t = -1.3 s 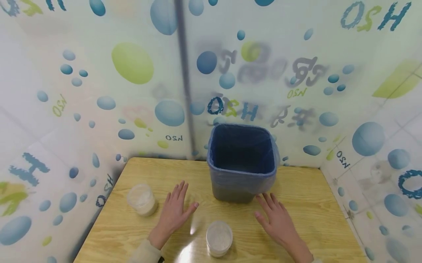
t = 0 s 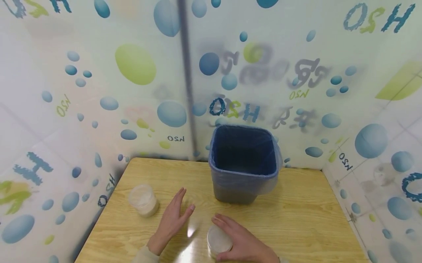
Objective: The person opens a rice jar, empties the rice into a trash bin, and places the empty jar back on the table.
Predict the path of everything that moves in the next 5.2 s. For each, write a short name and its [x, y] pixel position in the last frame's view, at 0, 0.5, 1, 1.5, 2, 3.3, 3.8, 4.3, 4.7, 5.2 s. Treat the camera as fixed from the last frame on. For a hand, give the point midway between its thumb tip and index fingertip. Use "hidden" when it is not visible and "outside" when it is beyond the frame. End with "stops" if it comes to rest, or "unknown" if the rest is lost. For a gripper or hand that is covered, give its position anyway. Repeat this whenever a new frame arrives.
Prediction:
clear plastic rice jar: [219, 245] [218, 244] [219, 226] [223, 214] [224, 210] [224, 209] stops
clear round jar lid: [220, 239] [220, 238] [229, 219] [237, 207] [237, 204] [234, 204] stops
left hand: [185, 197] [185, 198] [191, 197] [204, 203] [216, 211] [222, 208] stops
right hand: [211, 238] [210, 237] [219, 216] [228, 202] [229, 199] [226, 199] [230, 199] [226, 193] [222, 193] [221, 195]

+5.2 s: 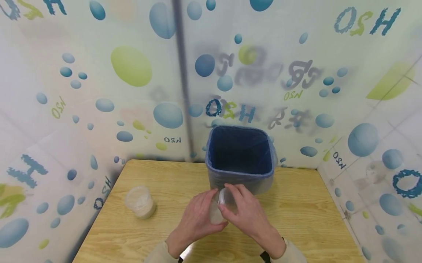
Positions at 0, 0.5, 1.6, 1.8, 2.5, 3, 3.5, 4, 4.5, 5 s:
right hand: [218, 195] [220, 197] [219, 206] [219, 207] [221, 198] [220, 198] [219, 202] [220, 208] [221, 211] [224, 199]

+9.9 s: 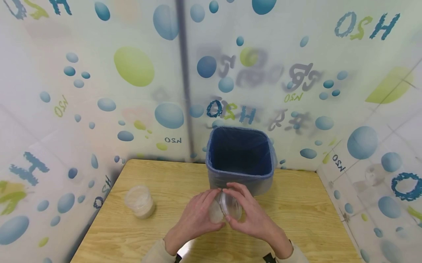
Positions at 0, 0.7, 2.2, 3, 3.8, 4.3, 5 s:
right hand: [221, 204] [224, 200] [224, 197] [225, 200] [225, 202] [225, 204] [224, 193]

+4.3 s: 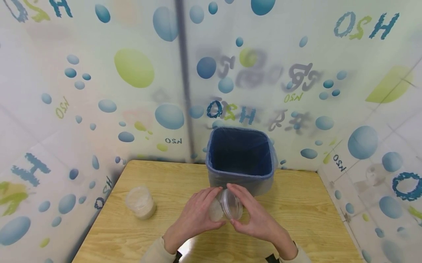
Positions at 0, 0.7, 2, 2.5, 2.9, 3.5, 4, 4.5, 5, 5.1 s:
clear round jar lid: [232, 205] [230, 201] [230, 206] [230, 207] [229, 206] [230, 202] [230, 202] [232, 203] [238, 201] [244, 201]
right hand: [225, 204] [225, 193] [220, 204] [221, 207] [221, 210] [225, 195] [224, 196] [223, 198] [232, 200] [238, 201]

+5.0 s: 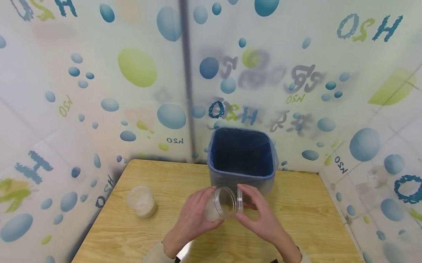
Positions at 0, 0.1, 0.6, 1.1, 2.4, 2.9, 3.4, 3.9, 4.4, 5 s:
clear plastic rice jar: [219, 205] [218, 205] [215, 202] [212, 201] [211, 200] stops
clear round jar lid: [239, 201] [245, 201] [264, 201] [286, 200] [296, 204] [294, 210] [292, 214] [290, 219] [288, 219] hidden
left hand: [216, 205] [215, 205] [211, 204] [209, 202] [206, 200] unknown
right hand: [233, 200] [239, 201] [260, 200] [283, 196] [292, 198] [288, 204] [285, 209] [282, 215] [280, 215] [287, 200]

